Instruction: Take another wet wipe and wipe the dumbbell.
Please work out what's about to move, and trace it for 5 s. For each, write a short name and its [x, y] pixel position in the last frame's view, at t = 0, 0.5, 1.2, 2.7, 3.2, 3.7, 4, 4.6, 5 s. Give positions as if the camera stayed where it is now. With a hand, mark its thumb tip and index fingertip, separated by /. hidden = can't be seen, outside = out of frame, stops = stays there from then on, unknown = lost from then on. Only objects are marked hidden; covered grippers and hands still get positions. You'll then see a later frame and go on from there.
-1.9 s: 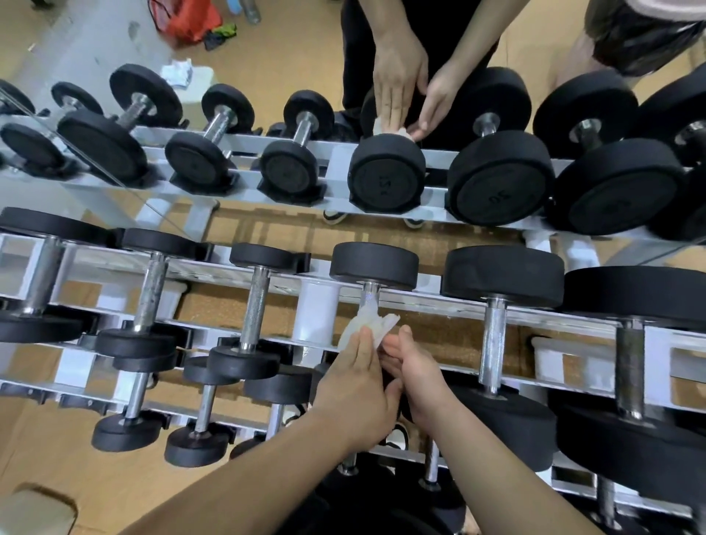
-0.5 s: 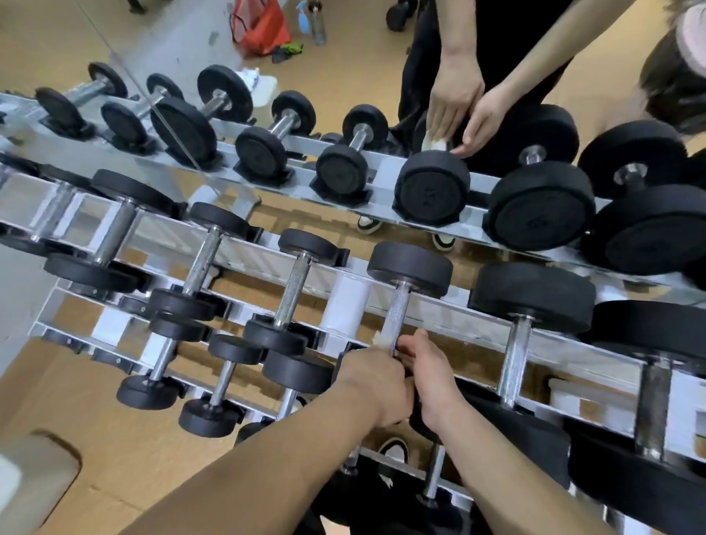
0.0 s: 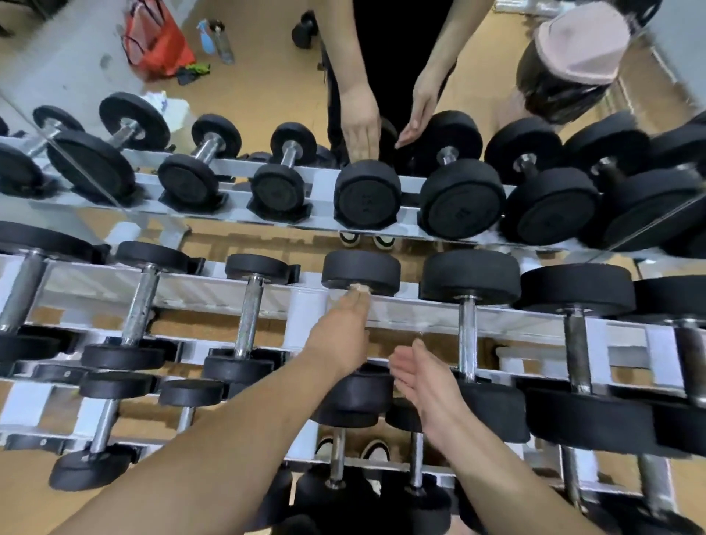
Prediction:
white wet wipe: [359, 289] [367, 358] [437, 388] [480, 346] [442, 331] [466, 334] [461, 348] [466, 327] [467, 327]
left hand: [357, 332]/[367, 299] [370, 361]/[362, 381] [446, 368]/[441, 364] [475, 341]/[482, 345] [444, 327]/[450, 333] [470, 322]/[474, 317] [473, 359]/[475, 355] [479, 323]/[477, 316] [474, 323]/[477, 315]
right hand: [413, 343]/[391, 353] [400, 365]/[395, 361] [448, 388]/[436, 383] [511, 309]/[501, 328] [468, 360]/[476, 319] [495, 369]/[477, 334] [493, 368]/[474, 337] [488, 362]/[473, 334] [499, 375]/[503, 390]

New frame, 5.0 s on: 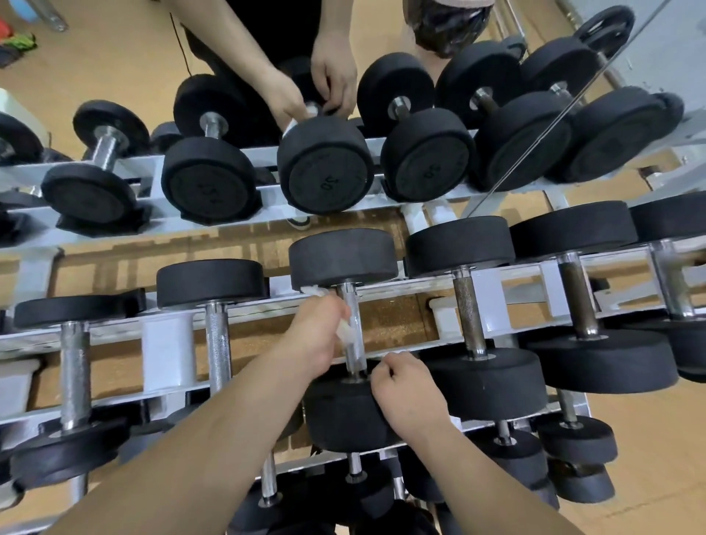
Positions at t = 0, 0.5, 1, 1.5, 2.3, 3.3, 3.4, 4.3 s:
white wet wipe: [341, 323] [340, 322] [340, 314] [314, 330] [347, 325] [360, 363] [354, 355] [388, 366]
left hand: [347, 317]/[350, 307] [349, 351]/[358, 342] [343, 343]/[356, 336] [316, 339]/[321, 326] [356, 343]/[374, 335] [354, 376]/[368, 366] [345, 367]/[358, 344] [397, 364]/[395, 343]
right hand: [384, 367]/[387, 387] [372, 370]/[387, 398] [376, 375]/[379, 392] [377, 375]/[393, 397] [381, 372]/[385, 396] [380, 376]/[384, 402] [381, 368]/[371, 393] [411, 332]/[400, 315]

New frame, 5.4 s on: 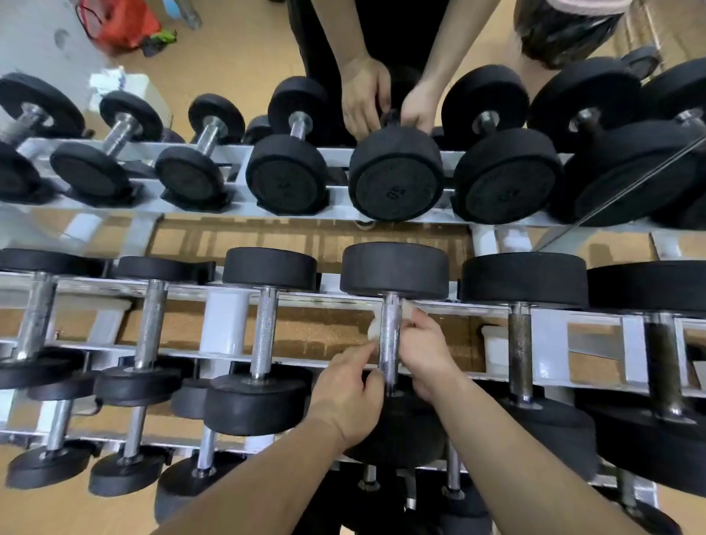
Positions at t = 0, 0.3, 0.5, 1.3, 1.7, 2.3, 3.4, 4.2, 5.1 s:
white wet wipe: [388, 323] [406, 346] [403, 337] [375, 335] [384, 325] [398, 349] [418, 333] [395, 384] [387, 380]
left hand: [377, 370]/[379, 340] [377, 370]/[370, 334] [376, 368]/[366, 331] [376, 375]/[390, 363] [377, 374]/[390, 362] [376, 372]/[390, 359] [376, 372]/[388, 369] [376, 375]/[391, 367] [380, 338]/[391, 352]
right hand: [380, 339]/[384, 328] [410, 343]/[392, 337] [405, 345]/[390, 333] [389, 324]/[380, 318] [401, 327]/[387, 326] [393, 355]/[379, 354] [431, 323]/[413, 335] [393, 390]/[386, 405] [420, 377]/[407, 367]

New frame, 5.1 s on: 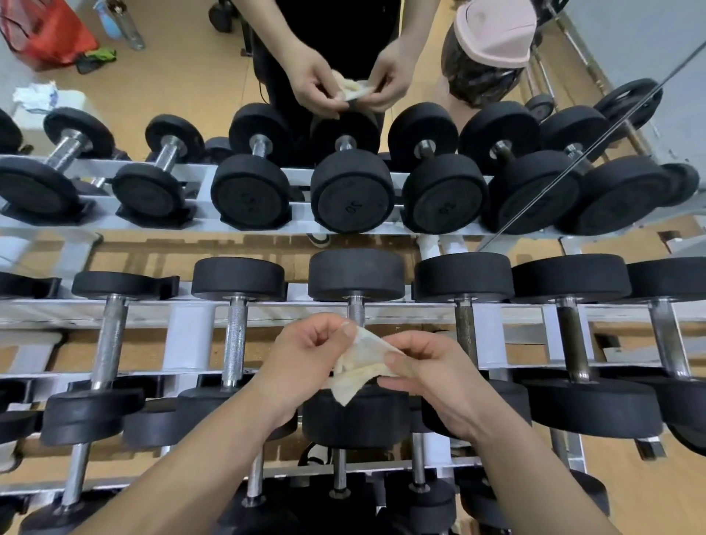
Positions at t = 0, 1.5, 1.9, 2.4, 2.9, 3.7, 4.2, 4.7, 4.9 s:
white wet wipe: [360, 363] [340, 334] [360, 330] [362, 334] [365, 319] [366, 351] [367, 327] [361, 352] [355, 371]
left hand: [352, 326]/[362, 336] [360, 359]/[340, 322] [382, 352]/[365, 326] [330, 358]/[353, 346] [329, 346]/[375, 331] [325, 355]/[367, 365] [329, 335]/[372, 318] [340, 361]/[372, 354] [326, 376]/[353, 379]
right hand: [387, 358]/[375, 351] [389, 372]/[373, 375] [390, 368]/[374, 374] [388, 370]/[371, 368] [390, 370]/[371, 368] [390, 371]/[372, 372] stops

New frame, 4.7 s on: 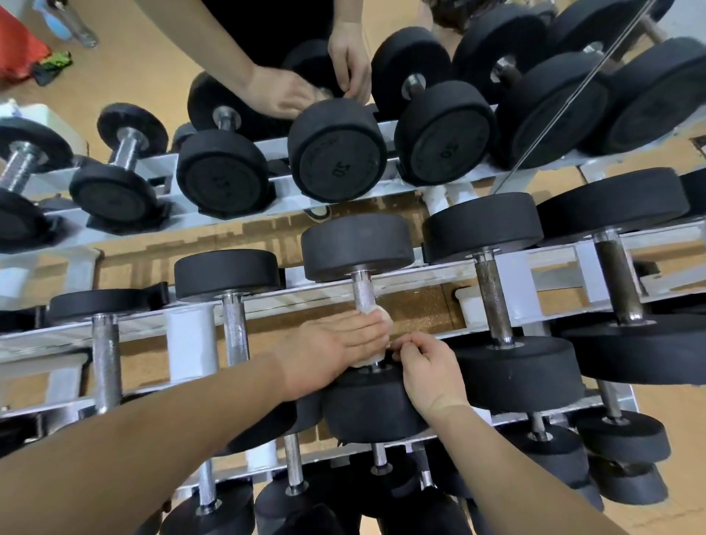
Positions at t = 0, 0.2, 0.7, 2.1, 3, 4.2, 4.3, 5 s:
white wet wipe: [375, 332] [371, 354] [464, 368] [437, 295] [486, 288] [483, 299] [475, 258] [473, 287]
left hand: [353, 346]/[387, 333] [338, 366]/[370, 363] [478, 344]/[470, 338] [450, 298]/[444, 289] [498, 305]/[506, 285] [488, 306]/[498, 303] [479, 279]/[497, 274] [476, 281]/[494, 276]
right hand: [408, 347]/[391, 354] [407, 345]/[392, 354] [480, 318]/[461, 325] [525, 311]/[510, 310] [528, 314]/[511, 309] [521, 319]/[504, 313] stops

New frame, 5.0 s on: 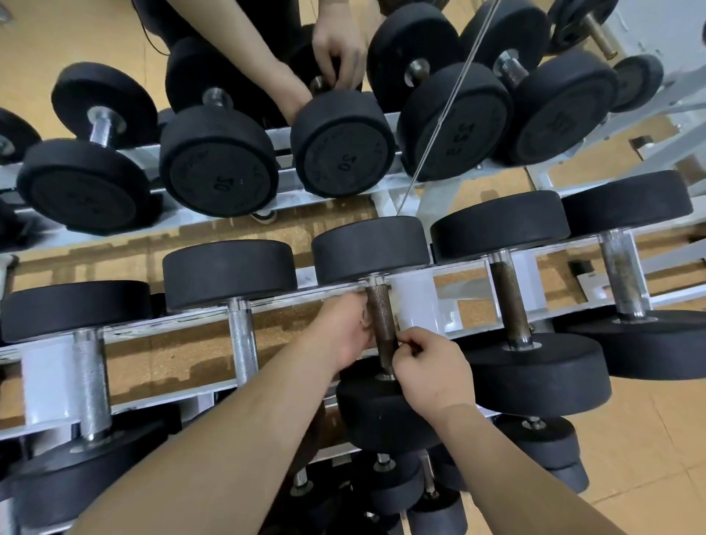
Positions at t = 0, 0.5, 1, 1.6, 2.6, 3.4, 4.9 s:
white wet wipe: [364, 313] [362, 310] [377, 346] [376, 279] [377, 334] [376, 334] [417, 318]
left hand: [368, 307]/[384, 302] [368, 315]/[378, 312] [382, 369]/[399, 368] [377, 287]/[384, 287] [386, 339]/[403, 341] [370, 335]/[389, 306] [376, 347]/[381, 354]
right hand: [404, 349]/[390, 344] [406, 348]/[390, 336] [408, 351]/[393, 334] [407, 354]/[392, 354] [412, 325]/[409, 366] [393, 337]/[388, 313] [421, 292]/[416, 321]

